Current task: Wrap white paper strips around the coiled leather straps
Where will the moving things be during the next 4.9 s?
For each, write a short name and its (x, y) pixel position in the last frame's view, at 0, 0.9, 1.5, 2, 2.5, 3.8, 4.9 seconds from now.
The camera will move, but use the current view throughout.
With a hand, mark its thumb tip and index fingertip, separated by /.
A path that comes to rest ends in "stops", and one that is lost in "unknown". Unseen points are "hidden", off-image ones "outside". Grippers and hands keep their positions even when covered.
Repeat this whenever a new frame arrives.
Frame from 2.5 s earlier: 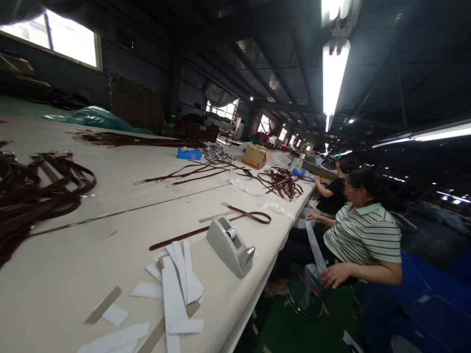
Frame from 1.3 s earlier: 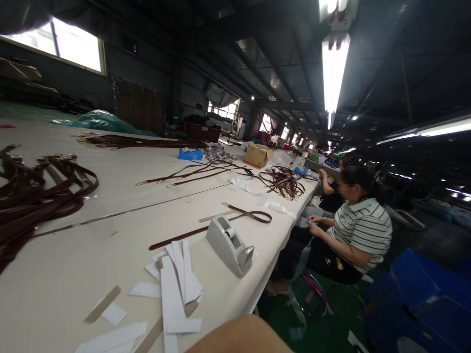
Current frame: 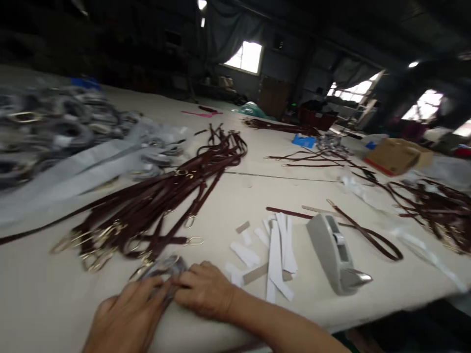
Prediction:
coiled leather strap in a translucent sleeve: (163, 277) (160, 287) (158, 285) (160, 282) stops
white paper strip with a brown back: (274, 261) (274, 261) (274, 261) (276, 260) (276, 259) (266, 256) (252, 269)
left hand: (147, 305)/(168, 288) (163, 308)/(169, 288) (161, 313)/(171, 293) (166, 303)/(167, 286) stops
right hand: (169, 301)/(175, 301) (257, 311)/(248, 308) (294, 317)/(301, 324) (272, 271)/(278, 269) (278, 271)/(280, 268) (253, 252)/(270, 259) (243, 257)/(240, 255)

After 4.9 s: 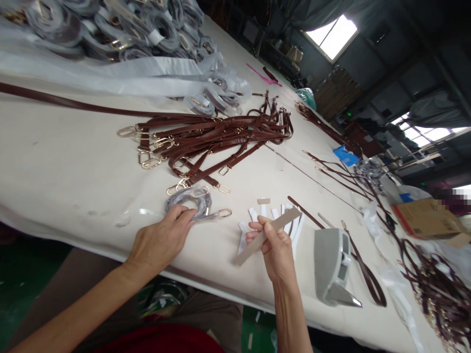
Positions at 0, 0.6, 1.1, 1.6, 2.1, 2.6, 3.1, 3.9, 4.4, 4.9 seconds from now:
coiled leather strap in a translucent sleeve: (189, 204) (194, 206) (196, 227) (192, 235) (199, 244) (200, 247) (196, 256) (197, 258) (206, 261) (202, 259)
white paper strip with a brown back: (267, 235) (250, 234) (212, 241) (203, 243) (191, 232) (188, 228) (199, 232) (211, 236) (214, 248) (212, 262)
left hand: (190, 220)/(193, 212) (189, 213)/(192, 210) (189, 234)/(190, 225) (187, 240)/(184, 251) (193, 247)/(186, 258) (196, 248)/(193, 255) (204, 257)/(194, 266) (204, 262)/(203, 262) (205, 271)/(203, 278) (206, 267)/(206, 275)
right hand: (266, 223)/(259, 219) (250, 237)/(240, 245) (213, 244)/(210, 262) (214, 257)/(215, 277) (208, 260)/(208, 280) (209, 280)/(206, 268) (217, 266)/(200, 268) (216, 270)/(199, 275) (209, 264)/(217, 262) (206, 265)/(204, 271)

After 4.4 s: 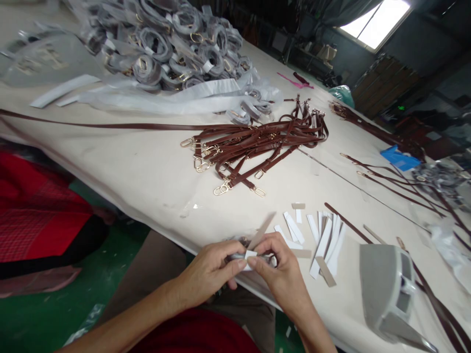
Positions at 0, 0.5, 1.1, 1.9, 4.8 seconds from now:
coiled leather strap in a translucent sleeve: (247, 254) (244, 252) (240, 252) (243, 236) (281, 243)
white paper strip with a brown back: (255, 243) (254, 256) (244, 284) (243, 243) (278, 243)
left hand: (247, 262)/(244, 269) (247, 259)/(248, 268) (246, 245)/(243, 255) (244, 235)/(239, 243) (284, 248)/(272, 250)
right hand: (251, 257)/(257, 257) (249, 257)/(247, 262) (261, 263)/(243, 247) (243, 249)/(239, 262) (367, 318)/(359, 330)

